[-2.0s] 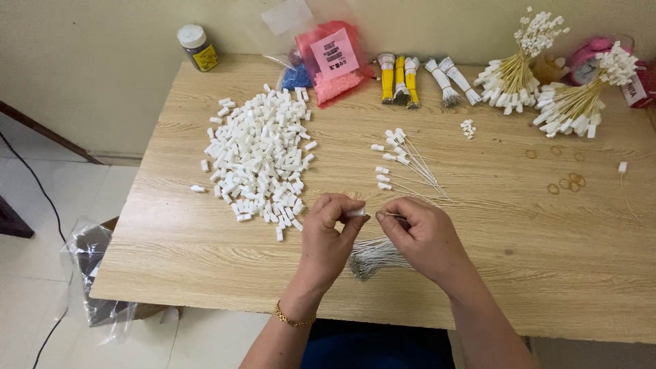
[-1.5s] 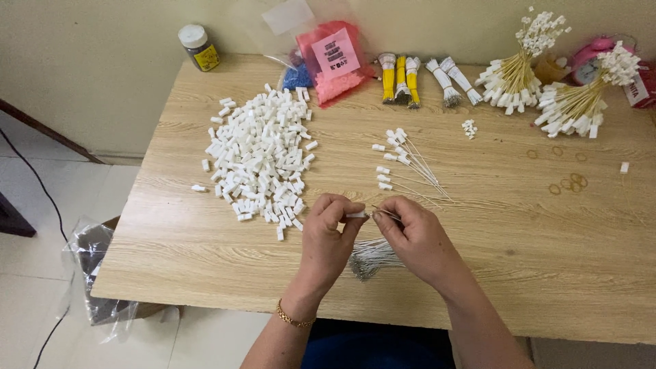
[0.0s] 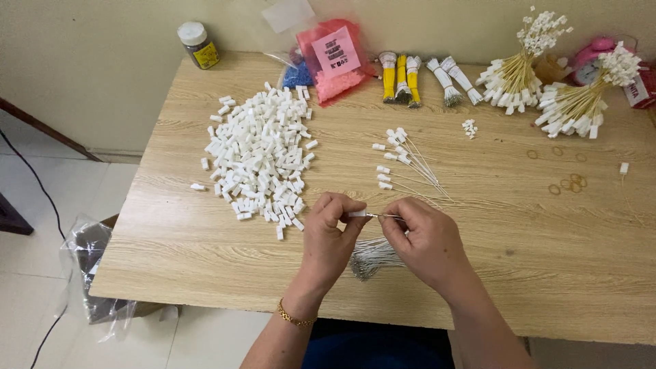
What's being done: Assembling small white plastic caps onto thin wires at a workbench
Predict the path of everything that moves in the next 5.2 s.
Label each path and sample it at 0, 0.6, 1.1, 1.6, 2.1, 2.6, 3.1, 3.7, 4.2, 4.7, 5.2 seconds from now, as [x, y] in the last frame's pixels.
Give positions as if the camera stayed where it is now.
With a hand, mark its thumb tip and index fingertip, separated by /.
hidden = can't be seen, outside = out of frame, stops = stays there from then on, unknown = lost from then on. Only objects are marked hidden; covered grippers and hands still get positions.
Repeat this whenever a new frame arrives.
small white plastic cap: [358, 213] [358, 215] [357, 215] [385, 183] [385, 186] [385, 186] [385, 186] [385, 186] [385, 186] [385, 186] hidden
thin white wire: [387, 215] [382, 217] [376, 215] [404, 184] hidden hidden hidden hidden hidden hidden hidden
small white plastic cap: hidden hidden hidden hidden hidden [360, 199] [366, 202] [368, 202] [365, 200] [369, 196] [387, 183]
thin white wire: hidden hidden hidden hidden hidden [396, 206] [397, 207] [400, 205] [393, 205] [385, 197] hidden
left hand: [368, 214]/[363, 206] [368, 215]/[364, 209] [365, 215]/[362, 210] [316, 172]/[306, 160] [337, 176]/[333, 166] [361, 205]/[360, 190] [362, 208]/[364, 192] [365, 207]/[365, 192] [364, 205]/[365, 192] [371, 200]/[373, 190] [314, 147]/[309, 140]
right hand: [385, 219]/[383, 220] [378, 219]/[377, 222] [370, 217]/[373, 219] [402, 185]/[398, 185] [393, 184]/[390, 186] [384, 206]/[381, 201] [385, 205]/[383, 202] [390, 205]/[386, 202] [384, 204]/[382, 202] [384, 196]/[383, 200] [391, 193]/[392, 190]

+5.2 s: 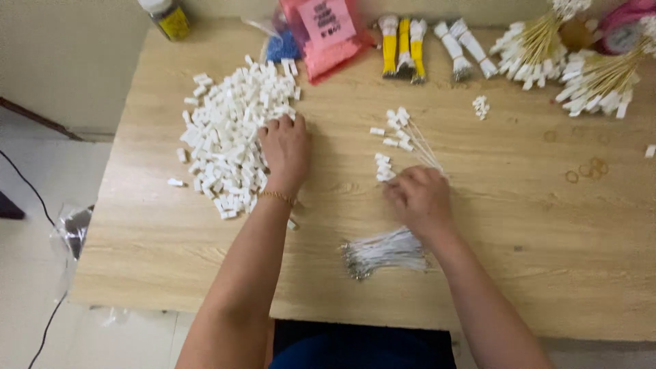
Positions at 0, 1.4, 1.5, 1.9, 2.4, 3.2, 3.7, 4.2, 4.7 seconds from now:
small white plastic cap: hidden hidden hidden hidden [359, 205] [364, 203] [370, 182] stops
thin white wire: hidden [387, 209] [392, 214] [400, 222] [394, 226] [384, 216] [387, 189] hidden hidden
left hand: [304, 133]/[298, 125] [357, 210]/[363, 198] [360, 211]/[364, 203] [358, 211]/[362, 200] [348, 203]/[353, 190] [353, 201]/[354, 190] [314, 159]/[307, 141] [297, 157]/[298, 159] [316, 170]/[313, 161]
right hand: [390, 189]/[391, 185] [386, 215]/[384, 211] [385, 218]/[384, 215] [384, 222]/[381, 216] [379, 226]/[383, 226] [374, 214]/[376, 219] [388, 186]/[385, 184] [393, 185]/[387, 174] [384, 206]/[382, 200]

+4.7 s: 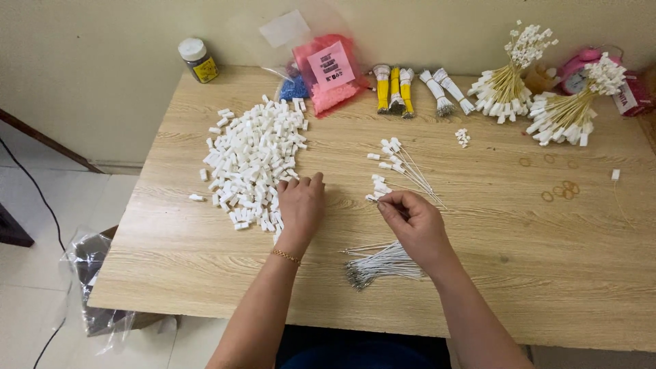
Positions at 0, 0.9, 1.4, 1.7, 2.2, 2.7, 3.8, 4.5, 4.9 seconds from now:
small white plastic cap: hidden [357, 201] [361, 200] [364, 201] [364, 202] [374, 194] [372, 198] hidden hidden
thin white wire: hidden [387, 215] [388, 215] [387, 211] [381, 207] [388, 199] hidden hidden hidden
small white plastic cap: hidden [318, 188] [318, 188] [318, 188] [318, 188] hidden [333, 203] hidden hidden
left hand: [322, 188]/[320, 180] [347, 197]/[349, 192] [352, 199]/[352, 194] [356, 199]/[352, 194] [358, 201]/[356, 199] [337, 188]/[325, 175] [334, 209]/[334, 199] [356, 210]/[358, 202] [358, 211]/[362, 207]
right hand: [381, 207]/[380, 203] [378, 213]/[377, 215] [375, 213]/[379, 214] [377, 210]/[377, 211] [375, 204]/[378, 209] [386, 198]/[386, 199] [372, 215]/[377, 215] [372, 215]/[367, 215] [371, 214]/[368, 210]

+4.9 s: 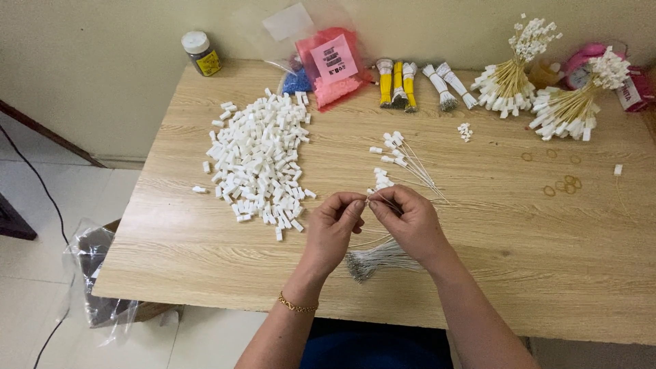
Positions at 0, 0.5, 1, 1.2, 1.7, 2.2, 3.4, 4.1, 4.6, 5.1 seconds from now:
small white plastic cap: hidden [351, 198] [355, 202] [357, 204] [361, 205] [362, 216] hidden hidden hidden hidden
thin white wire: [386, 203] [388, 203] [382, 204] [384, 206] [384, 207] [379, 215] hidden hidden hidden hidden
small white plastic cap: [310, 194] [310, 194] [310, 194] [310, 194] [310, 194] [310, 194] [362, 194] [364, 199] stops
thin white wire: hidden hidden hidden hidden hidden hidden [387, 196] [394, 204] [379, 204] [376, 205]
left hand: [360, 202]/[364, 198] [353, 203]/[351, 191] [357, 208]/[356, 193] [359, 209]/[357, 193] [363, 211]/[363, 197] [367, 221]/[366, 209] [359, 198]/[365, 185] [354, 197]/[362, 190] stops
right hand: [373, 205]/[370, 201] [376, 204]/[375, 199] [376, 209]/[378, 205] [374, 210]/[376, 207] [376, 207]/[375, 206] [372, 215]/[376, 222] [383, 198]/[377, 197] [383, 200]/[379, 201] [380, 205]/[376, 207] [376, 207]/[373, 211]

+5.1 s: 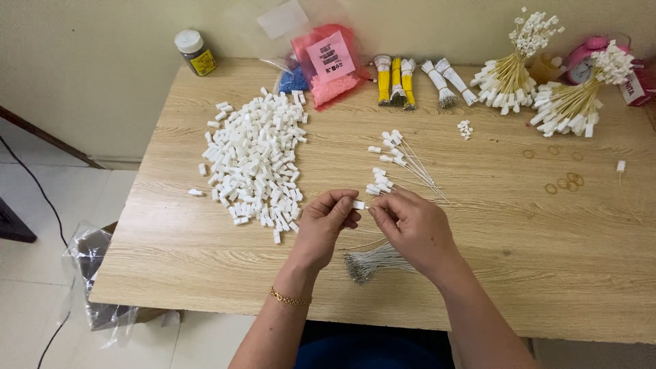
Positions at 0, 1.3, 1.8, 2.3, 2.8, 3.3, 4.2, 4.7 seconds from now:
small white plastic cap: [358, 205] [359, 204] [381, 189] hidden hidden hidden hidden hidden
thin white wire: [373, 208] [376, 206] [395, 193] hidden hidden hidden hidden hidden
small white plastic cap: hidden hidden hidden [310, 215] hidden hidden [324, 212] [321, 204]
left hand: [349, 199]/[355, 194] [351, 198]/[356, 195] [338, 195]/[334, 183] [123, 224]/[115, 211] [245, 200]/[260, 172] [225, 194]/[275, 150] [325, 216]/[319, 199] [327, 211]/[321, 204]
right hand: [373, 210]/[371, 214] [372, 206]/[371, 208] [392, 185]/[392, 184] [363, 108]/[353, 81] [289, 182]/[256, 174] [414, 148]/[342, 127] [366, 233]/[371, 226] [366, 209]/[366, 212]

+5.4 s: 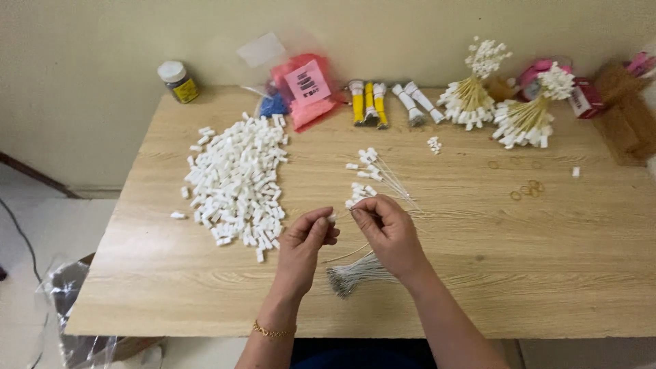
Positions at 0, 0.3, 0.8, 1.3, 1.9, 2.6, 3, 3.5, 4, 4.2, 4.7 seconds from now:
small white plastic cap: [332, 218] [331, 216] [334, 218] [335, 216] [326, 216] [331, 219] [331, 218] [332, 216] [333, 217] [331, 218] [351, 204]
thin white wire: [364, 210] [366, 212] [358, 219] [358, 217] [346, 224] [355, 225] [347, 224] [346, 221] [345, 220] [343, 221] [365, 208]
left hand: [324, 222]/[329, 209] [322, 216]/[333, 209] [322, 212]/[334, 209] [332, 220]/[338, 209] [318, 214]/[320, 207] [322, 215]/[322, 209] [322, 216]/[322, 210] [321, 214]/[322, 210] [325, 217]/[326, 212] [324, 218]/[324, 213] [282, 236]/[277, 225]
right hand: [355, 210]/[354, 211] [359, 209]/[355, 216] [351, 220]/[346, 219] [351, 216]/[348, 219] [347, 226]/[347, 230] [347, 225]/[348, 224] [348, 223]/[350, 224] [345, 220]/[349, 221] [340, 219]/[345, 221] [338, 219]/[344, 222] [360, 205]/[363, 200]

